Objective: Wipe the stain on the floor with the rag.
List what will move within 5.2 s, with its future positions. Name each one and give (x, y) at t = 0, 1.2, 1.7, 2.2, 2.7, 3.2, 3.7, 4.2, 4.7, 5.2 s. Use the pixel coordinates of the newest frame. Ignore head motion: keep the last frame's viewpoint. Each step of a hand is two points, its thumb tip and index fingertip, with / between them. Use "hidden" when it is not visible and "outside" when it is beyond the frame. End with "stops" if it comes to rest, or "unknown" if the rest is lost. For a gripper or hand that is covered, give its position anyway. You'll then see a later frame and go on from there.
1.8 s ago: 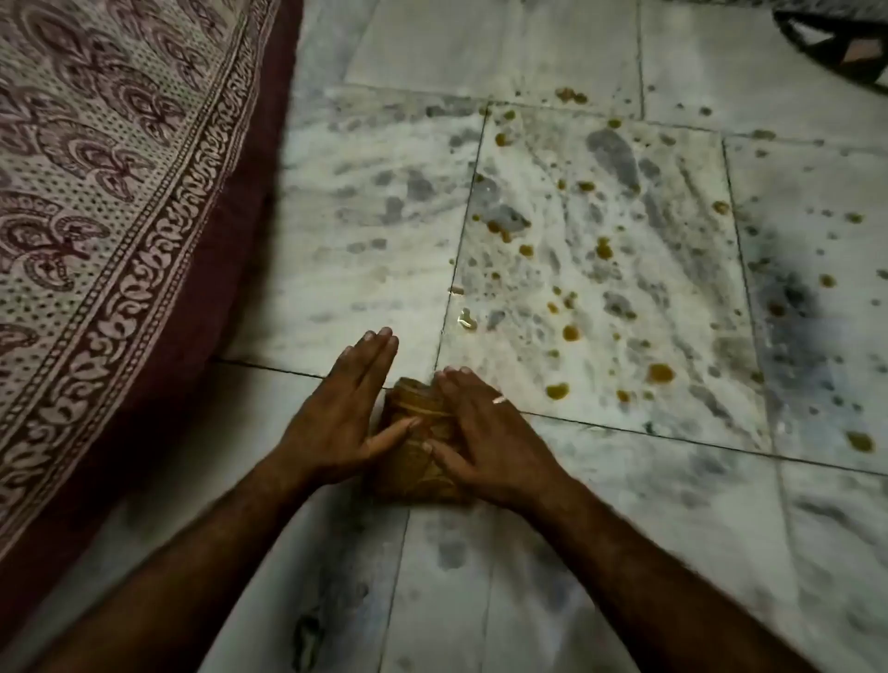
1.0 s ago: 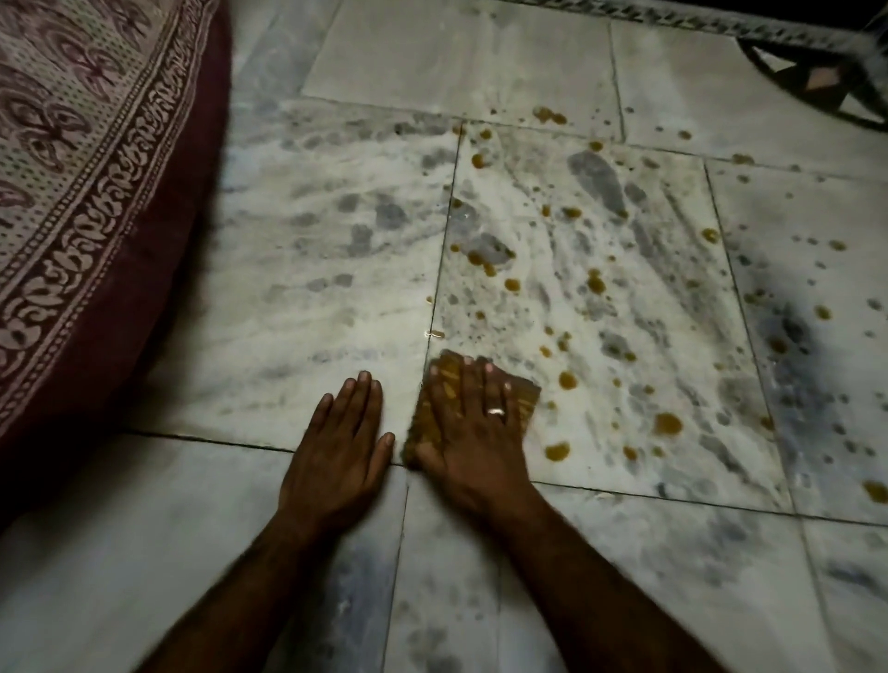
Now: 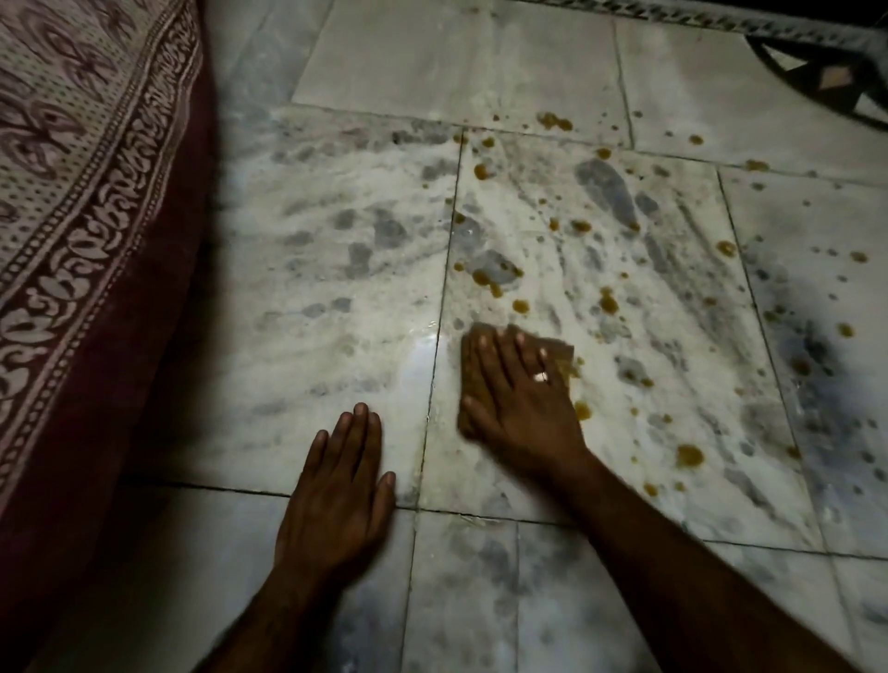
mustard-brown patterned rag: (513, 386) (620, 511) (643, 489) (612, 468) (656, 439) (747, 461) (816, 444) (850, 465) (785, 466) (858, 551)
left hand: (385, 475)/(370, 417) (473, 438)/(447, 391) (519, 408)/(508, 361) (521, 414)/(508, 361) (575, 423)/(564, 371) (663, 441)/(652, 391) (695, 438)/(691, 386) (696, 440)/(696, 385) (699, 433)/(691, 384) (736, 445)/(719, 395)
right hand: (472, 396)/(489, 342) (577, 525)/(591, 458) (612, 507)/(616, 444) (584, 486)/(580, 426) (627, 447)/(629, 392) (713, 459)/(721, 408) (779, 436)/(789, 389) (812, 455)/(823, 408) (754, 486)/(748, 424) (818, 557)/(823, 496)

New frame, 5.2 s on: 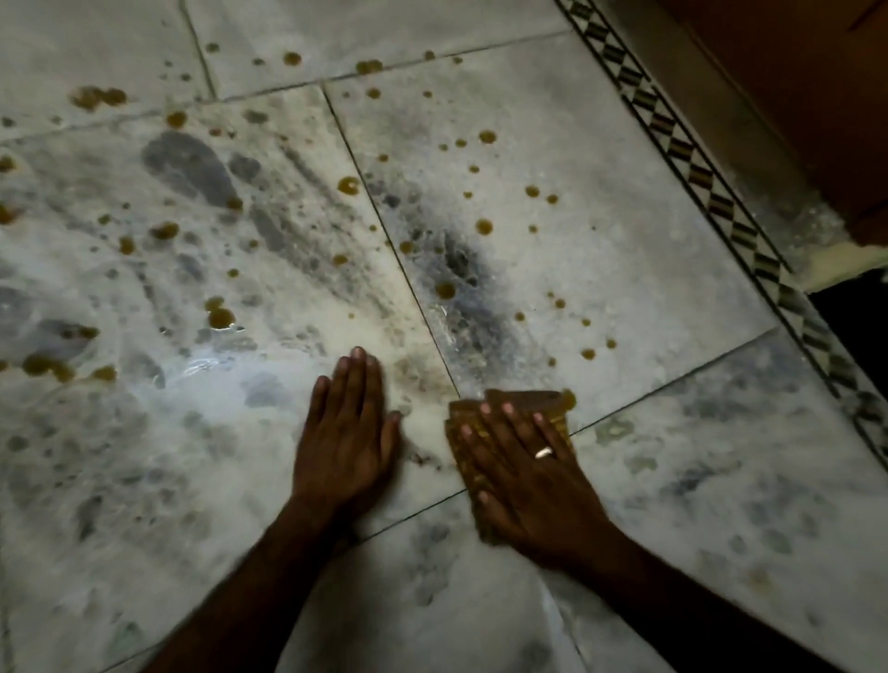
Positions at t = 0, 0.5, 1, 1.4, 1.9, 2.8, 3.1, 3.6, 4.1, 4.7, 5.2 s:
mustard-brown patterned rag: (511, 461) (544, 433) (568, 398) (581, 315) (617, 297) (558, 269) (568, 318) (571, 317) (565, 312) (567, 312) (567, 243)
left hand: (391, 411)/(369, 362) (457, 391)/(442, 341) (465, 386)/(447, 337) (478, 362)/(459, 319) (519, 341)/(514, 292) (514, 333)/(501, 284) (516, 333)/(502, 286) (515, 334)/(502, 288) (520, 339)/(501, 313) (521, 333)/(500, 288) (516, 328)/(497, 288)
right hand: (485, 483)/(474, 423) (517, 448)/(506, 395) (543, 409)/(538, 357) (550, 316)/(556, 269) (586, 297)/(595, 252) (536, 279)/(532, 235) (545, 336)/(535, 285) (540, 335)/(532, 288) (579, 349)/(555, 313) (544, 322)/(537, 291) (535, 264)/(535, 216)

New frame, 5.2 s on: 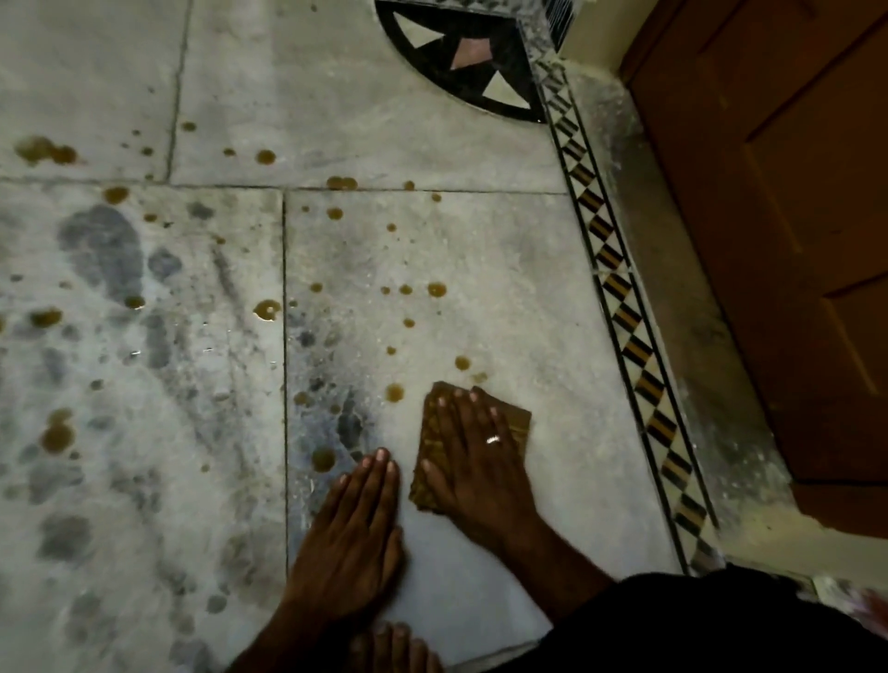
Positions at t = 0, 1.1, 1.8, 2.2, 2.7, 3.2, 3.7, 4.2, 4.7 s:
mustard-brown patterned rag: (469, 448) (408, 405) (329, 478) (239, 424) (212, 421) (251, 493) (239, 421) (183, 457) (175, 456)
left hand: (388, 525)/(385, 469) (330, 489)/(315, 433) (218, 485)/(191, 436) (181, 485)/(154, 441) (160, 501)/(132, 452) (169, 500)/(139, 453) (156, 511)/(126, 462) (119, 473)/(110, 421) (113, 516)/(113, 454)
right hand: (432, 456)/(450, 401) (375, 416)/(380, 359) (304, 505)/(282, 446) (210, 447)/(194, 388) (184, 453)/(165, 392) (211, 465)/(176, 410) (200, 440)/(196, 377) (151, 465)/(155, 402) (151, 477)/(158, 411)

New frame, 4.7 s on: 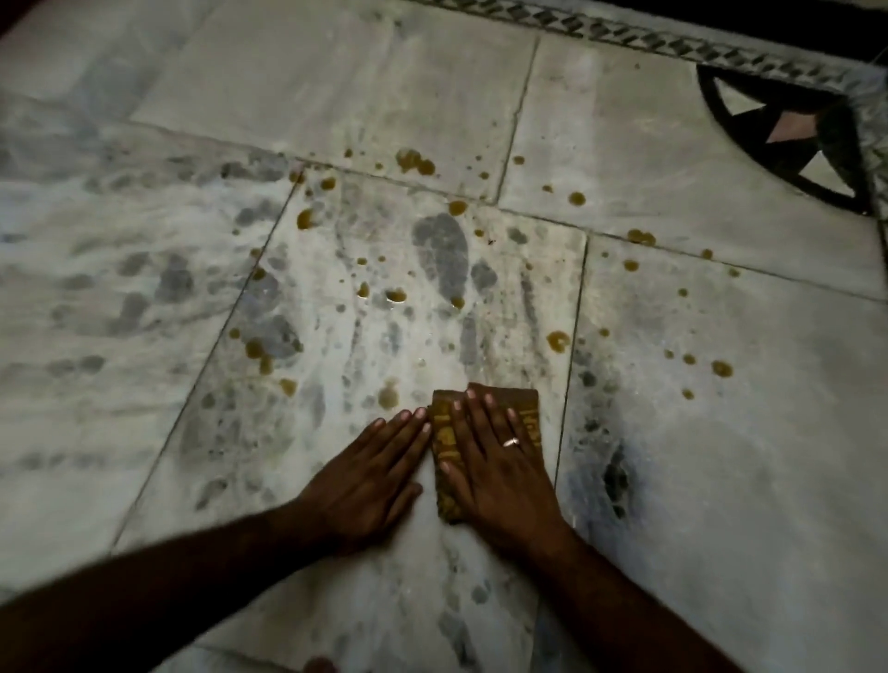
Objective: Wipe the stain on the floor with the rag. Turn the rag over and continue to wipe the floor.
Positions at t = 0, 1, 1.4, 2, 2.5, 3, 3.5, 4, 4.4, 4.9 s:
mustard-brown patterned rag: (487, 452) (428, 459) (358, 419) (366, 416) (300, 447) (274, 436) (300, 442) (273, 443) (293, 394) (335, 405)
left hand: (416, 479)/(421, 425) (328, 463)/(317, 414) (328, 469)/(312, 418) (305, 466)/(278, 424) (230, 443)/(215, 409) (221, 440)/(203, 407) (239, 433)/(230, 401) (238, 404)/(264, 385) (290, 431)/(298, 383) (320, 410)/(276, 335)
right hand: (451, 458)/(463, 402) (410, 475)/(396, 421) (334, 433)/(329, 378) (339, 426)/(344, 369) (278, 464)/(263, 415) (253, 454)/(238, 409) (319, 542)/(304, 478) (312, 426)/(311, 427) (322, 319)/(321, 323) (364, 368)/(353, 341)

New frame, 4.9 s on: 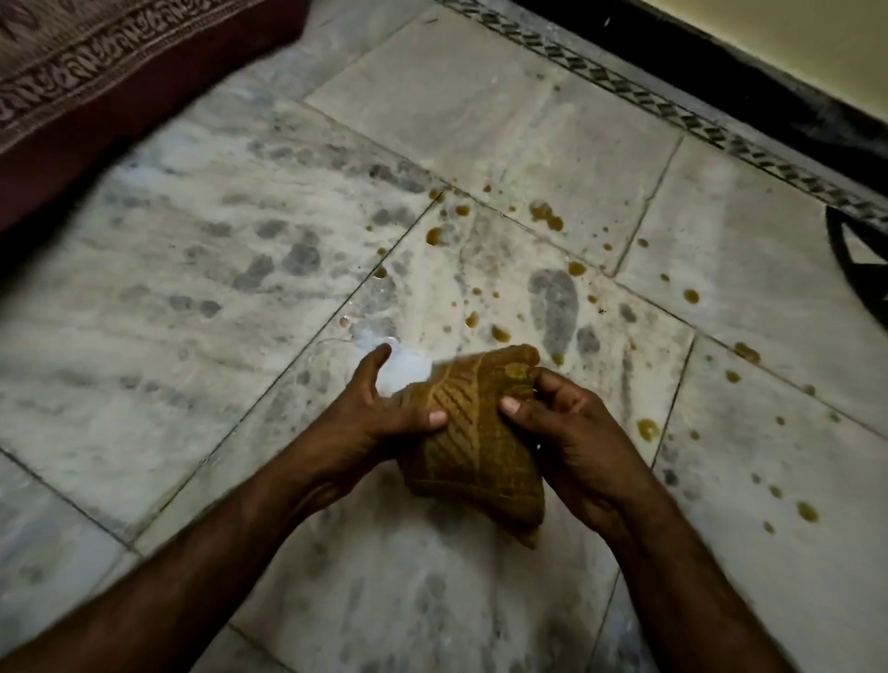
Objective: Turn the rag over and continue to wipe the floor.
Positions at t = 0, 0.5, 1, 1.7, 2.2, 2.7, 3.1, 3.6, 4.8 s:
mustard-brown patterned rag: (472, 433) (463, 447) (438, 410) (427, 393) (395, 377) (392, 351) (403, 360) (397, 335) (393, 238)
left hand: (446, 430)/(406, 341) (435, 446)/(434, 409) (322, 369)/(300, 339) (298, 374)/(280, 333) (289, 368)/(275, 328) (287, 371)/(272, 329) (294, 378)/(273, 335) (312, 350)/(292, 320) (331, 318)/(312, 277)
right hand: (502, 404)/(490, 373) (495, 454)/(503, 421) (390, 395)/(414, 370) (382, 416)/(395, 367) (364, 405)/(358, 352) (369, 381)/(350, 327) (375, 385)/(369, 333) (366, 354)/(363, 304) (357, 243)/(361, 205)

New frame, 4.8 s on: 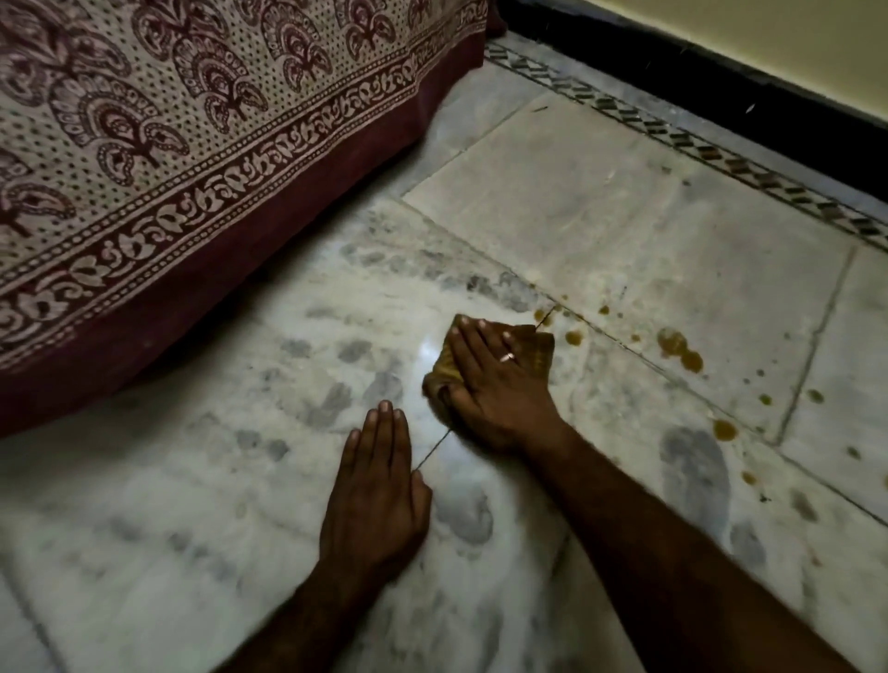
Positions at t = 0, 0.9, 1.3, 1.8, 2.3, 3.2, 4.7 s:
mustard-brown patterned rag: (491, 375) (693, 594) outside outside outside outside outside
left hand: (410, 474)/(393, 416) (507, 540)/(499, 472) (522, 542)/(516, 474) (648, 580)/(653, 514) (730, 629)/(740, 564) outside outside
right hand: (449, 382)/(456, 329) (640, 599)/(661, 526) outside/(678, 646) outside outside outside outside

